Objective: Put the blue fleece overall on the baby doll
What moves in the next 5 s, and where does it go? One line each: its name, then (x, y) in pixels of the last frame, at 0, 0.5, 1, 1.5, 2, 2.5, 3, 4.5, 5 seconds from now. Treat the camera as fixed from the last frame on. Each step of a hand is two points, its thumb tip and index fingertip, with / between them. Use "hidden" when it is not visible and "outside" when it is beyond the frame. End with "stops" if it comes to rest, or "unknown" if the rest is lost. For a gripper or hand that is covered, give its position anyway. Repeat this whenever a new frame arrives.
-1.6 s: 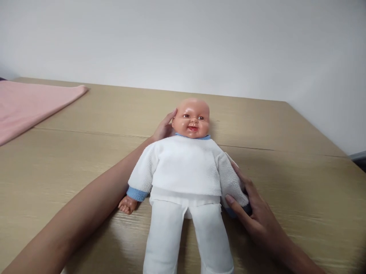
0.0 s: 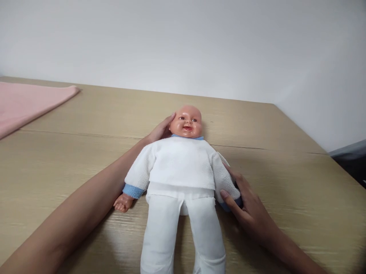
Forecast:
baby doll in white clothes: (182, 177) (182, 176) (182, 177) (182, 177) (182, 177) (182, 176) (182, 176) (179, 218) (179, 218)
left hand: (175, 111)/(191, 119) (176, 112)/(191, 120) (177, 113)/(191, 122) (178, 113)/(191, 122) (177, 113)/(191, 122) (177, 113)/(191, 121) (178, 113)/(190, 121) outside outside/(188, 272)
right hand: (222, 190)/(223, 163) (222, 190)/(223, 164) (221, 190)/(222, 163) (222, 190)/(222, 164) (222, 191)/(223, 164) (222, 190)/(223, 164) (222, 190)/(223, 164) outside unknown

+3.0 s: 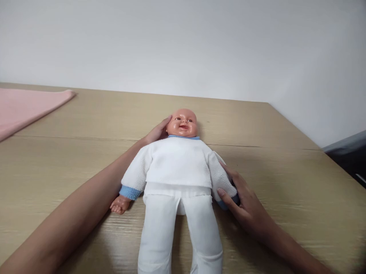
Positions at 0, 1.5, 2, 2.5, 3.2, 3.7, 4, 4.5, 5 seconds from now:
baby doll in white clothes: (179, 176) (175, 211) stops
left hand: (174, 114)/(187, 122) outside outside/(189, 273) outside unknown
right hand: (219, 188)/(220, 163) outside unknown

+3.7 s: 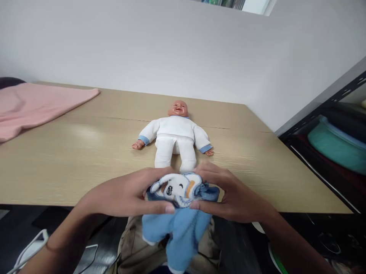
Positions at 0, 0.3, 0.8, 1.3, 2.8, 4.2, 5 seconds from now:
blue fleece overall: (179, 218) (178, 205) (180, 187) (180, 192) (178, 190) (181, 192) (181, 172)
left hand: (174, 205)/(178, 182) (168, 184)/(175, 167) (162, 168)/(166, 167) (161, 183)/(171, 180) (163, 181)/(166, 176) (163, 185)/(162, 173) (161, 169)/(163, 162)
right hand: (190, 207)/(199, 195) (183, 200)/(186, 186) (186, 182)/(172, 170) (182, 176)/(168, 170) (175, 177)/(172, 176) (179, 182)/(177, 170) (181, 167)/(176, 162)

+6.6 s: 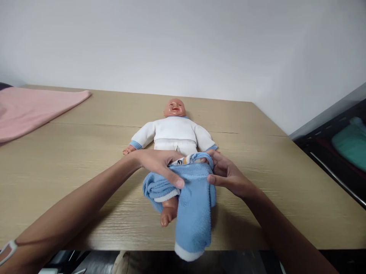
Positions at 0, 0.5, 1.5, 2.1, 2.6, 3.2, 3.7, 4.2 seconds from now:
blue fleece overall: (185, 194) (185, 193) (185, 191) (184, 183) (184, 182) (193, 200) (189, 197) (183, 191)
left hand: (187, 186)/(187, 182) (188, 181)/(189, 175) (187, 178)/(194, 175) (181, 180)/(190, 175) (197, 173)/(198, 173) (190, 201)/(188, 185) (188, 196)/(190, 177) (184, 187)/(190, 176)
right hand: (205, 179)/(198, 161) (216, 180)/(198, 170) (210, 213)/(186, 191) (215, 200)/(198, 195) (201, 165)/(197, 166) (211, 210)/(212, 205) (206, 202)/(208, 197) (196, 204)/(199, 190)

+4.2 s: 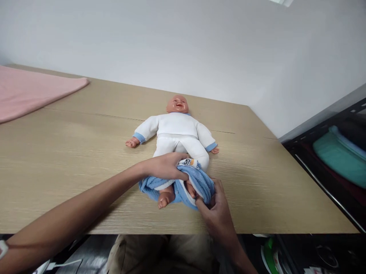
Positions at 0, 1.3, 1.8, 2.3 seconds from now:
blue fleece overall: (186, 183) (185, 175) stops
left hand: (188, 178)/(193, 169) (182, 181)/(187, 169) (192, 179)/(189, 170) (198, 170)/(191, 161)
right hand: (197, 194)/(200, 182) (202, 183)/(203, 172) (211, 177)/(206, 166) (210, 158)/(211, 163)

